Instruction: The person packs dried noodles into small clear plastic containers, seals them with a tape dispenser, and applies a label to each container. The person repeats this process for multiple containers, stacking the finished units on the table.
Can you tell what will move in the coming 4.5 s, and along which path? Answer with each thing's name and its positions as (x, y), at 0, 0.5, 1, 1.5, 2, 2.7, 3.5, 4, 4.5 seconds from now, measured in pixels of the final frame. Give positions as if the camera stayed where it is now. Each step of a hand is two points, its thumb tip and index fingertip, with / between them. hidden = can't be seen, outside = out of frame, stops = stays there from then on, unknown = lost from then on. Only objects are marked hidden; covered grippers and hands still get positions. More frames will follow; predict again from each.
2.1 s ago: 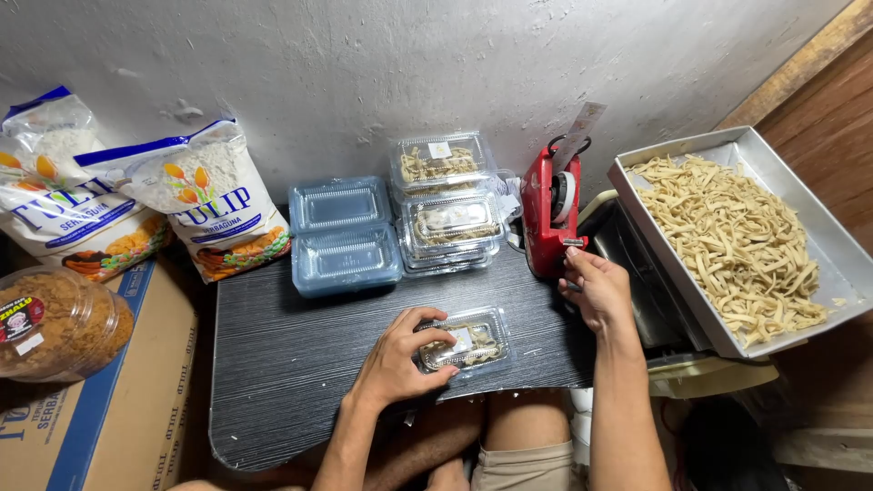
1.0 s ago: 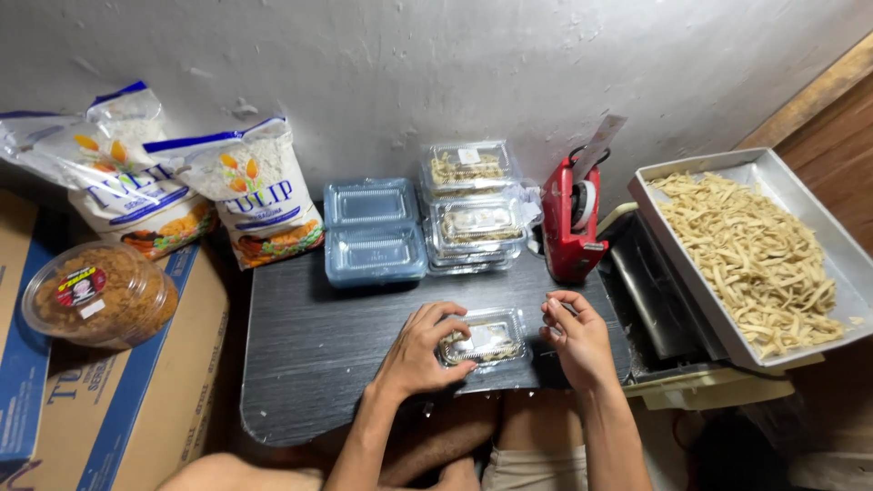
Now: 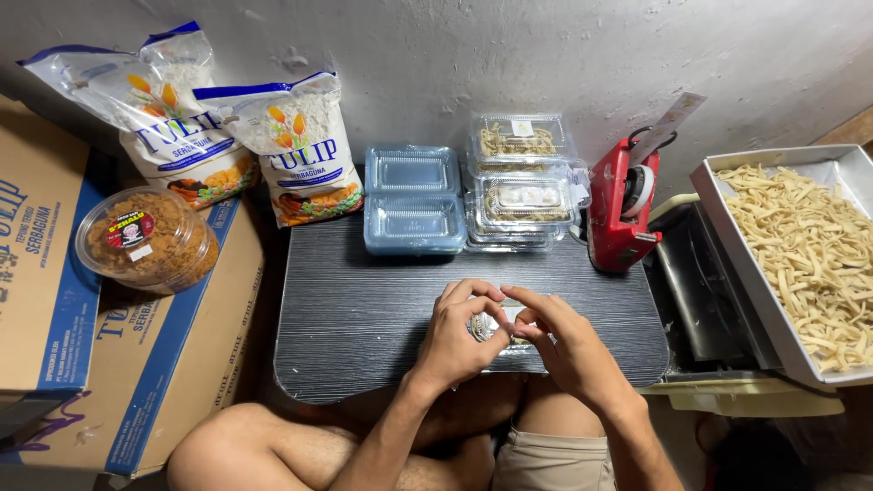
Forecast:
left hand: (510, 329)/(504, 330) (504, 314)/(497, 320) stops
right hand: (524, 331)/(507, 292) (538, 315)/(560, 271) (517, 325)/(536, 294) (514, 326)/(535, 298) (514, 325)/(535, 299) (512, 326)/(534, 300) (509, 312)/(532, 299) stops

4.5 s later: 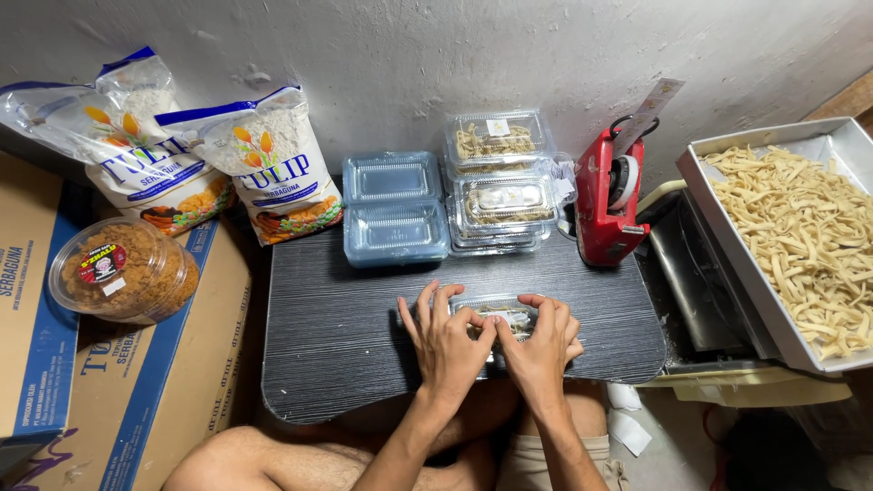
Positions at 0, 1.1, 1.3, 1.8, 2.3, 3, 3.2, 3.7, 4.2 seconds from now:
clear plastic clamshell container: (496, 323) (495, 325) (493, 327) (499, 325) (511, 280) (510, 198) stops
left hand: (489, 320)/(478, 333) (479, 319)/(457, 302) (473, 317)/(447, 294) (468, 346)/(444, 339) (473, 311)/(457, 295) (478, 250)/(453, 208) (444, 255)/(445, 239) (415, 258)/(411, 244) (415, 254)/(411, 243)
right hand: (497, 322)/(519, 304) (495, 320)/(517, 306) (511, 322)/(533, 306) (550, 323)/(543, 336) (576, 290)/(566, 287) (577, 239)/(588, 209) (584, 278)/(596, 253) (544, 321)/(543, 309) (540, 321)/(537, 312)

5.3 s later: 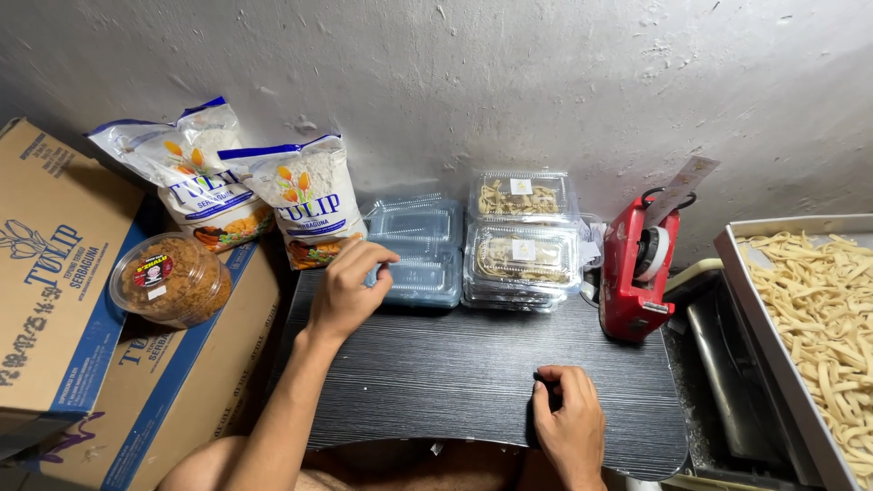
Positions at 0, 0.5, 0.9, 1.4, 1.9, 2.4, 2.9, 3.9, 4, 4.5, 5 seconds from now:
clear plastic clamshell container: (413, 252) (424, 353) (494, 415) (500, 389) (498, 383) (496, 382) (495, 379) (498, 385) stops
handful of dried noodles: hidden hidden hidden hidden hidden hidden hidden outside outside outside (674, 407)
left hand: (383, 266)/(394, 265) (434, 440)/(447, 424) (501, 468)/(504, 464) (494, 449)/(509, 441) (491, 436)/(484, 382) (483, 429)/(472, 358) (478, 425)/(470, 360) (476, 426)/(470, 368) (476, 425)/(470, 369) (476, 428)/(471, 369) (482, 436)/(472, 372)
right hand: (542, 387)/(540, 377) (541, 387)/(540, 378) (553, 384)/(550, 375) (563, 384)/(567, 374) (555, 387)/(557, 380) (622, 392)/(622, 386) (811, 373)/(854, 339) (861, 404)/(857, 392) (872, 395)/outside outside (675, 431)/(679, 409)

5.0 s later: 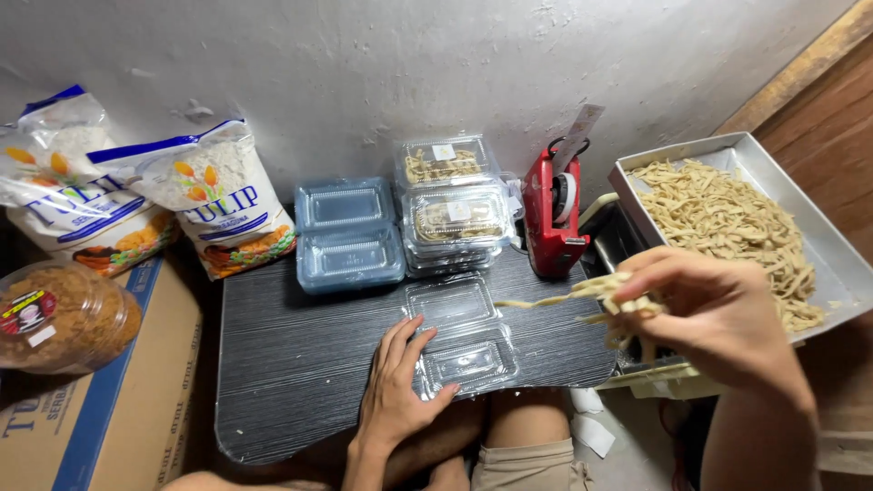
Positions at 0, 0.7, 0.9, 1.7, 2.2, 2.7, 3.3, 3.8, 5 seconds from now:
handful of dried noodles: (617, 303) (448, 359) (449, 359) (461, 363) stops
left hand: (456, 386)/(434, 331) (461, 387)/(437, 331) (457, 388)/(436, 330) (457, 388)/(439, 343) (455, 388)/(438, 344) (455, 388)/(438, 346) stops
right hand: (622, 320)/(622, 301) (455, 358)/(444, 358) (457, 360)/(446, 357) (479, 349)/(474, 339) (474, 350)/(474, 348) (493, 382)/(490, 365) (503, 351)/(497, 344) (488, 360)/(471, 354) (763, 277)/(779, 263)

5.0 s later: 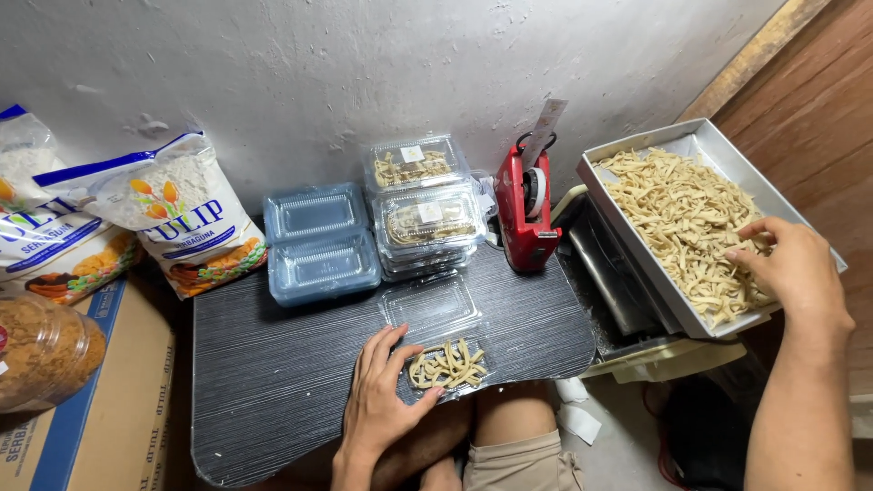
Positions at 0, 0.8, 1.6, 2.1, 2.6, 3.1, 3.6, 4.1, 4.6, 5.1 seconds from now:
handful of dried noodles: (753, 247) (797, 197) (437, 352) (448, 356) (451, 358) (450, 361) hidden hidden hidden hidden
left hand: (439, 389)/(422, 351) (439, 389)/(421, 349) (426, 385)/(417, 348) (411, 369)/(412, 368) (415, 368)/(412, 368) (439, 395)/(431, 360) (432, 379)/(428, 363) (425, 374)/(417, 344) (390, 361)/(382, 338) (402, 368)/(396, 333)
right hand: (725, 256)/(740, 241) (797, 194)/(819, 185) (441, 352)/(436, 322) (461, 340)/(459, 335) (474, 348)/(470, 340) (473, 352)/(470, 348) (474, 343)/(468, 341) (712, 254)/(733, 244) (486, 336)/(482, 310) (497, 348)/(498, 311)

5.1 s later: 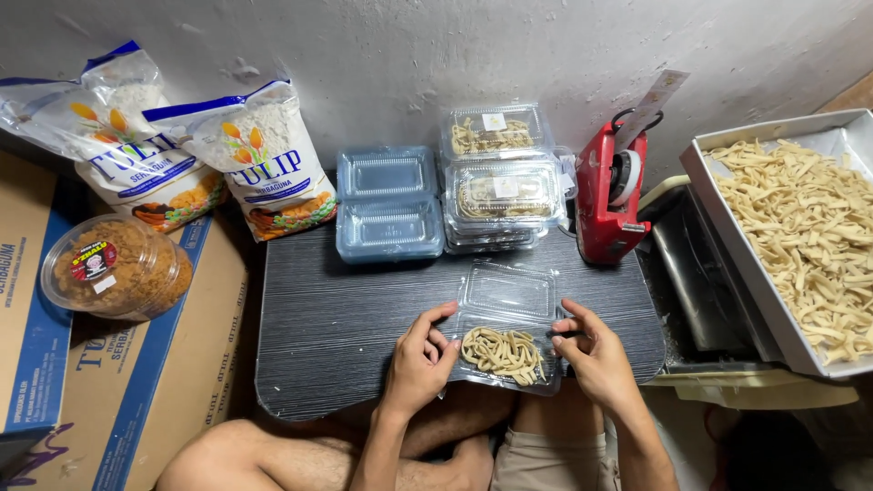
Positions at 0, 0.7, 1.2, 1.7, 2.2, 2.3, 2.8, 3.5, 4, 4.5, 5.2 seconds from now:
clear plastic clamshell container: (505, 331) (502, 352) (502, 347) (503, 340) stops
left hand: (458, 344)/(456, 308) (440, 343)/(464, 328) (480, 369)/(479, 330) (483, 365)/(475, 319) stops
right hand: (557, 340)/(563, 301) (569, 335)/(552, 339) (541, 348)/(543, 317) (582, 296)/(584, 284) (642, 227)/(641, 228) (638, 225)/(634, 225) (633, 224)/(637, 230) (644, 227)/(641, 229) (635, 240)/(659, 235) (632, 236)/(660, 246) (632, 231)/(667, 249)

